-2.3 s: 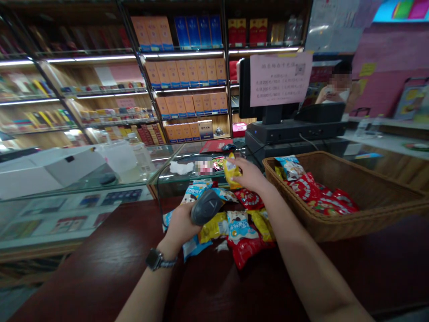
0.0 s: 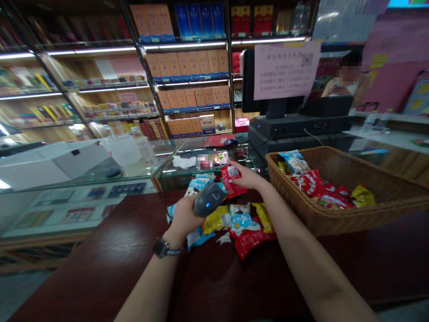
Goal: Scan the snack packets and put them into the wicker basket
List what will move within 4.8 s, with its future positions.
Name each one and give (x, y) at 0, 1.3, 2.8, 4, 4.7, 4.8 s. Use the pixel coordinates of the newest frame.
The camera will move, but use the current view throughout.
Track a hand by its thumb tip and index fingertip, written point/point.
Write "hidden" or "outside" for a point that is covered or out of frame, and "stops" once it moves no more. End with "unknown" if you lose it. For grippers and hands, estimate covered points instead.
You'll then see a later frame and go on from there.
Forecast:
red snack packet: (233, 181) (232, 178) (326, 178) stops
blue and white snack packet: (242, 219) (242, 219) hidden (235, 173) (240, 157) (256, 143)

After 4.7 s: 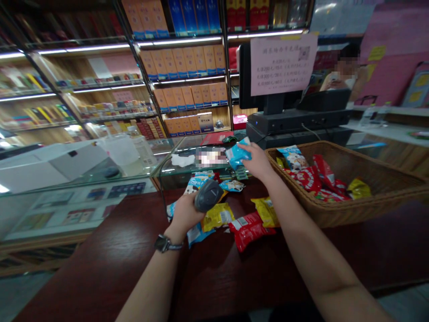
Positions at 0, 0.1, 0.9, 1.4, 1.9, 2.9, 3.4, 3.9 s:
blue and white snack packet: (238, 154) (254, 140) (337, 171) (337, 171) (337, 171) (337, 171) hidden hidden
blue and white snack packet: (232, 186) (232, 186) (228, 186) (226, 167) (228, 164) (308, 127) (345, 172) (345, 172)
right hand: (245, 160)/(238, 145) (252, 149)/(256, 130) (231, 198)/(229, 175) (236, 168)/(230, 157) (238, 166)/(231, 155) (276, 143)/(296, 125) unknown

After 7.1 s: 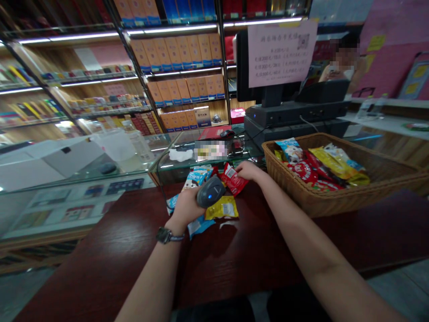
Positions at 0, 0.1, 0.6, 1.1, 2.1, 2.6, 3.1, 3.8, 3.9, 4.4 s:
red snack packet: (233, 179) (233, 182) (235, 179) (235, 171) (291, 158) stops
yellow snack packet: (222, 208) (222, 208) (222, 208) (222, 208) (220, 211) (228, 185) (231, 175) (232, 172) (232, 163) (263, 146)
right hand: (237, 176)/(234, 175) (240, 179)/(234, 177) (242, 174)/(233, 172) (242, 165)/(234, 164) (225, 212)/(217, 201) (223, 190)/(220, 181) (234, 166)/(232, 169) (234, 163)/(232, 165) (234, 157)/(232, 158) (268, 148)/(268, 144)

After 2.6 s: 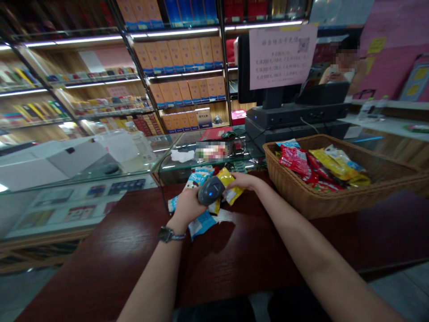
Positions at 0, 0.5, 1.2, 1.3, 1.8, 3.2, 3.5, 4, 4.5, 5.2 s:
gray handheld barcode scanner: (210, 191) (213, 193) (213, 194) (213, 194) (213, 194) (205, 188) (205, 188) (199, 184) (198, 187) (200, 189)
yellow snack packet: (229, 185) (233, 175) (233, 173) (234, 163) (265, 146) (316, 175) stops
blue and white snack packet: (172, 204) (172, 204) (172, 204) (172, 204) (172, 204) (172, 204) (172, 204) (208, 171) (224, 168) (223, 166)
left hand: (205, 201)/(205, 197) (206, 202)/(208, 198) (207, 203)/(208, 199) (207, 203)/(208, 198) (207, 202)/(209, 199) (201, 197)/(200, 194) (200, 197)/(200, 195) (196, 195)/(195, 189) (196, 197)/(196, 193) (198, 200)/(200, 193)
right hand: (225, 190)/(222, 182) (235, 167)/(233, 170) (236, 164)/(233, 166) (235, 158)/(233, 158) (269, 149)/(269, 145) (210, 186)/(204, 176) (211, 183)/(205, 173) (216, 173)/(212, 170) (232, 154)/(233, 156) (232, 152)/(232, 155)

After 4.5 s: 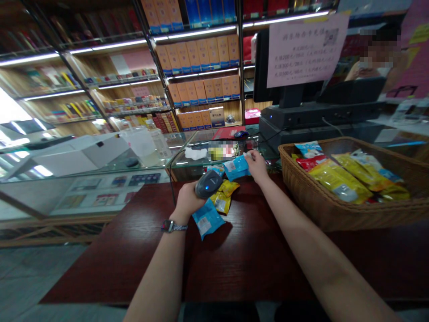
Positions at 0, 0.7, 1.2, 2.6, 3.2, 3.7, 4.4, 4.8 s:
gray handheld barcode scanner: (209, 184) (211, 187) (211, 187) (212, 188) (214, 189) (213, 188) (181, 176) (193, 177)
blue and white snack packet: (236, 167) (236, 166) (238, 166) (251, 155) (310, 158) (334, 173) stops
blue and white snack packet: (214, 170) (214, 170) (214, 170) (214, 170) (214, 170) (214, 170) (214, 170) (229, 176)
blue and white snack packet: (208, 218) (208, 218) (208, 218) (208, 218) (208, 218) (208, 218) (207, 223) (231, 219)
yellow snack packet: (225, 195) (225, 195) (225, 195) (225, 195) (225, 195) (225, 195) (225, 195) (249, 192)
blue and white snack packet: hidden hidden hidden hidden hidden hidden (191, 206) (214, 197)
left hand: (206, 194)/(207, 190) (209, 198)/(211, 191) (211, 196)/(212, 187) (211, 197)/(214, 189) (211, 197)/(215, 190) (211, 196)/(215, 189) (188, 182)/(182, 178) (198, 184)/(193, 179)
right hand: (244, 154)/(245, 156) (245, 152)/(245, 155) (246, 152)/(247, 154) (260, 141)/(259, 143) (270, 146)/(271, 142) (287, 155)/(283, 151) (189, 221)/(185, 198) (214, 207)/(214, 194)

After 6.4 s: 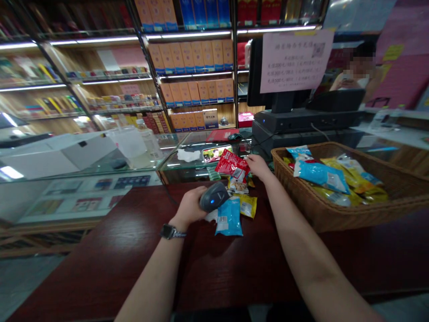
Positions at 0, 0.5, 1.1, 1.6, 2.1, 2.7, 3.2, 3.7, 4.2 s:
gray handheld barcode scanner: (214, 197) (214, 197) (213, 197) (213, 197) (214, 197) (214, 197) (206, 190) stops
red snack packet: (232, 165) (235, 171) (238, 178) (236, 184) (237, 169) (238, 157) stops
left hand: (211, 205)/(213, 199) (214, 205)/(216, 196) (211, 204)/(214, 195) (211, 205)/(215, 192) (211, 205)/(214, 197) (211, 205)/(215, 196) (206, 199)/(207, 193) (206, 199)/(207, 192) (207, 200)/(211, 189)
right hand: (245, 158)/(243, 165) (246, 159)/(242, 161) (241, 167)/(241, 170) (232, 188)/(238, 178) (235, 164)/(237, 163) (238, 170)/(233, 156) (241, 167)/(235, 154) (239, 163)/(239, 152) (238, 165)/(238, 153)

